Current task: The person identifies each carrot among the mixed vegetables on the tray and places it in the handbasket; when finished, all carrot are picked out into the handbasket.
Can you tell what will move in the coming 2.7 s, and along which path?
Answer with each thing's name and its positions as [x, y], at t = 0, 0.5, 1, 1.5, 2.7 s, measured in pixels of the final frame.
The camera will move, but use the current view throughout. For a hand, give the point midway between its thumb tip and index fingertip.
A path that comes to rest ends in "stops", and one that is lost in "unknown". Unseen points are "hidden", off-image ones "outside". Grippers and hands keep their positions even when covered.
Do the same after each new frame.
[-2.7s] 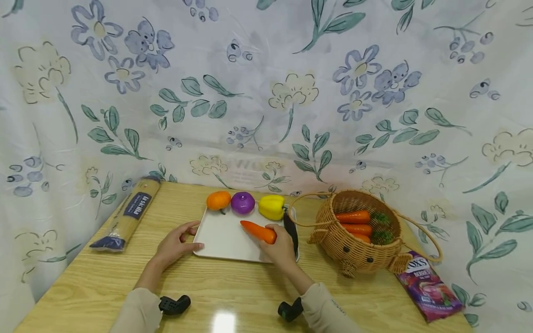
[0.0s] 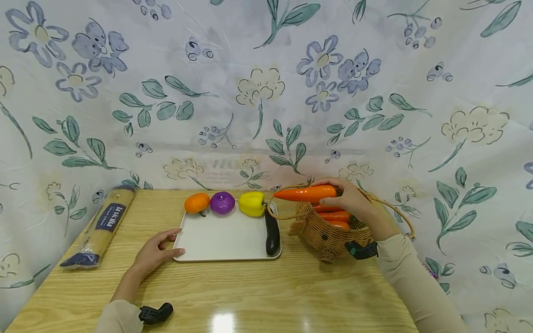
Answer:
orange carrot: [307, 193] [324, 192] [337, 187] [330, 194] [327, 208]
right hand: [310, 194] [326, 190] [339, 185] [329, 192] [326, 209]

